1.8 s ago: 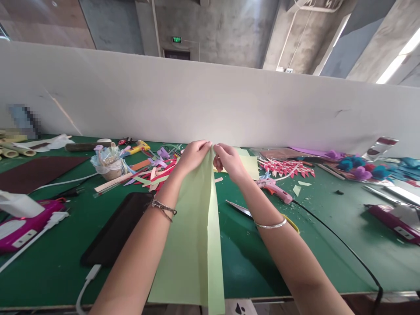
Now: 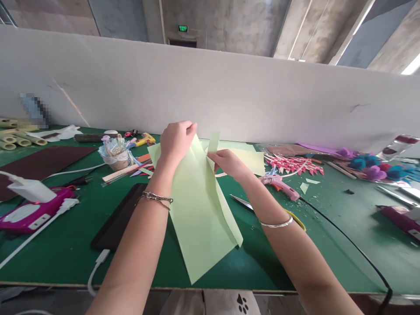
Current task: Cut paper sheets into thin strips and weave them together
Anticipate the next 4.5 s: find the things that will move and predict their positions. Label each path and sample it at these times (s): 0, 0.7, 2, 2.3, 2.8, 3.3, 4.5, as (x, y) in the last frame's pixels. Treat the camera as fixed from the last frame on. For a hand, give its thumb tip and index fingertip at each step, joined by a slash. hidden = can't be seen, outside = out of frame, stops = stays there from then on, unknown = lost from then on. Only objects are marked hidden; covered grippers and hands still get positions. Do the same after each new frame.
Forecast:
large light green paper sheet: (196, 203) (189, 188) (169, 166) (168, 160) (169, 161) (161, 157) (155, 154)
long light green paper strip: (222, 199) (222, 189) (215, 155) (221, 149) (221, 179) (221, 161) (216, 162)
left hand: (194, 125)/(190, 138) (183, 116)/(180, 131) (135, 99)/(133, 116) (131, 93)/(128, 113) (127, 93)/(125, 112) (111, 89)/(108, 109) (126, 89)/(117, 113)
right hand: (209, 155)/(212, 167) (207, 157)/(212, 169) (203, 157)/(208, 171) (215, 149)/(221, 162) (209, 150)/(221, 161) (212, 150)/(220, 162) (191, 168)/(195, 170)

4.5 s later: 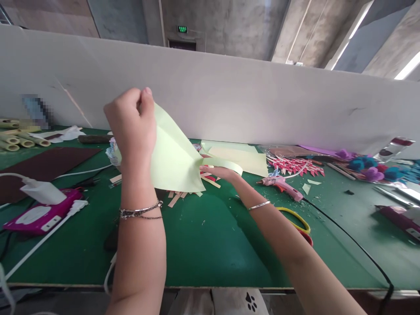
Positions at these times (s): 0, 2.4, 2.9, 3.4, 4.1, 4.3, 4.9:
large light green paper sheet: (168, 156) (179, 164) stops
long light green paper strip: (223, 164) hidden (223, 238) (235, 227) (235, 234) (234, 232) (231, 236)
left hand: (145, 94)/(138, 117) (127, 112)/(139, 112) (268, 202)/(271, 182) (244, 255)/(242, 220) (225, 233)/(225, 236) (218, 234)/(220, 234) (204, 244)/(205, 249)

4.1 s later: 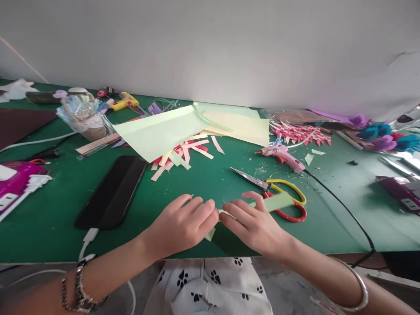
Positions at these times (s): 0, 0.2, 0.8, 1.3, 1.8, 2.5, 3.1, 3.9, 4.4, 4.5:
long light green paper strip: (222, 213) (220, 210) (218, 213) (209, 213) (206, 213) (205, 213) (205, 213) (219, 210) stops
left hand: (210, 212)/(210, 214) (202, 213)/(205, 212) (187, 222)/(188, 226) (181, 222)/(177, 229) (179, 216)/(168, 231) (178, 214)/(170, 224) (164, 222)/(175, 213) (211, 257)/(204, 216) (208, 251)/(201, 215) (206, 252)/(201, 216)
right hand: (230, 217)/(224, 221) (229, 212)/(232, 221) (228, 215)/(226, 217) (209, 213)/(212, 218) (206, 212)/(214, 215) (206, 211)/(214, 215) (207, 212)/(214, 214) (223, 209)/(227, 212) (224, 206)/(232, 210) (224, 206)/(232, 210)

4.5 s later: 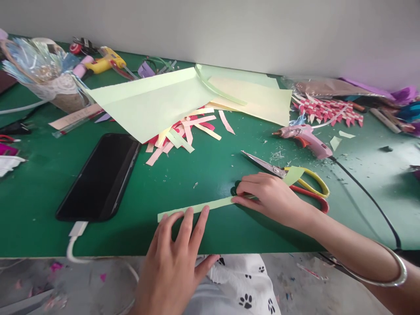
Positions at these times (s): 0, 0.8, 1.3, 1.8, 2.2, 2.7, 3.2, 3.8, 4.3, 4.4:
long light green paper strip: (228, 201) (223, 200) (220, 200) (216, 200) (211, 201) (209, 202) (206, 200) (205, 201) (206, 201) (212, 199)
left hand: (211, 245)/(206, 208) (197, 246)/(195, 210) (190, 242)/(192, 208) (189, 246)/(189, 208) (182, 245)/(182, 209) (180, 246)/(182, 209) (177, 246)/(178, 210) (173, 244)/(179, 210) (167, 244)/(179, 211) (167, 245)/(179, 211)
right hand: (234, 197)/(242, 200) (238, 195)/(245, 199) (241, 195)/(249, 198) (246, 191)/(254, 194) (253, 191)/(258, 195) (253, 190)/(260, 194) (257, 189)/(262, 193) (264, 187)/(271, 190) (283, 180)/(278, 180) (294, 181)/(288, 171)

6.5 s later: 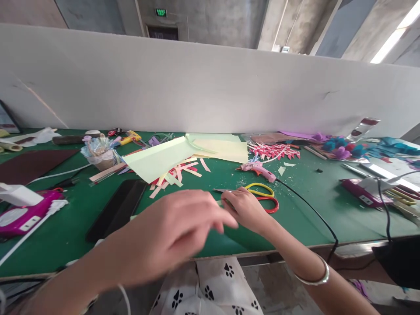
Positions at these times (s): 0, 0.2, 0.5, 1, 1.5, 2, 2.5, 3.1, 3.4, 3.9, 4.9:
long light green paper strip: (194, 208) (189, 211) (190, 210) (197, 209) (171, 214) (187, 209) (191, 207) (198, 216) (200, 213) (199, 215) (191, 211)
right hand: (225, 200)/(225, 206) (226, 199)/(225, 205) (227, 200)/(226, 205) (216, 201)/(219, 203) (217, 197)/(221, 207) (227, 196)/(236, 207) (198, 205)/(203, 214) (204, 215)/(205, 226) (209, 214)/(209, 221) (223, 211)/(226, 216) (206, 208)/(210, 219)

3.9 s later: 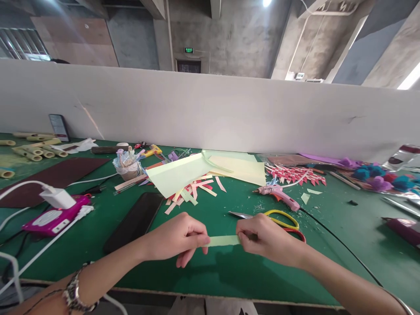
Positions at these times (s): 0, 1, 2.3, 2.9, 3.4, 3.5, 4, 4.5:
long light green paper strip: (220, 241) (212, 235) (219, 214) (181, 241) (182, 239) (175, 237) (187, 249) (174, 229)
left hand: (213, 240)/(203, 260) (206, 232)/(203, 244) (150, 204)/(147, 213) (216, 234)/(203, 249) (206, 231)/(194, 246) (197, 228)/(189, 243) (218, 242)/(205, 259) (186, 226)/(181, 242)
right hand: (245, 240)/(250, 247) (228, 234)/(231, 248) (255, 218)/(268, 232) (226, 231)/(227, 239) (253, 232)/(255, 241) (262, 224)/(266, 233) (227, 244)/(227, 253) (262, 223)/(263, 232)

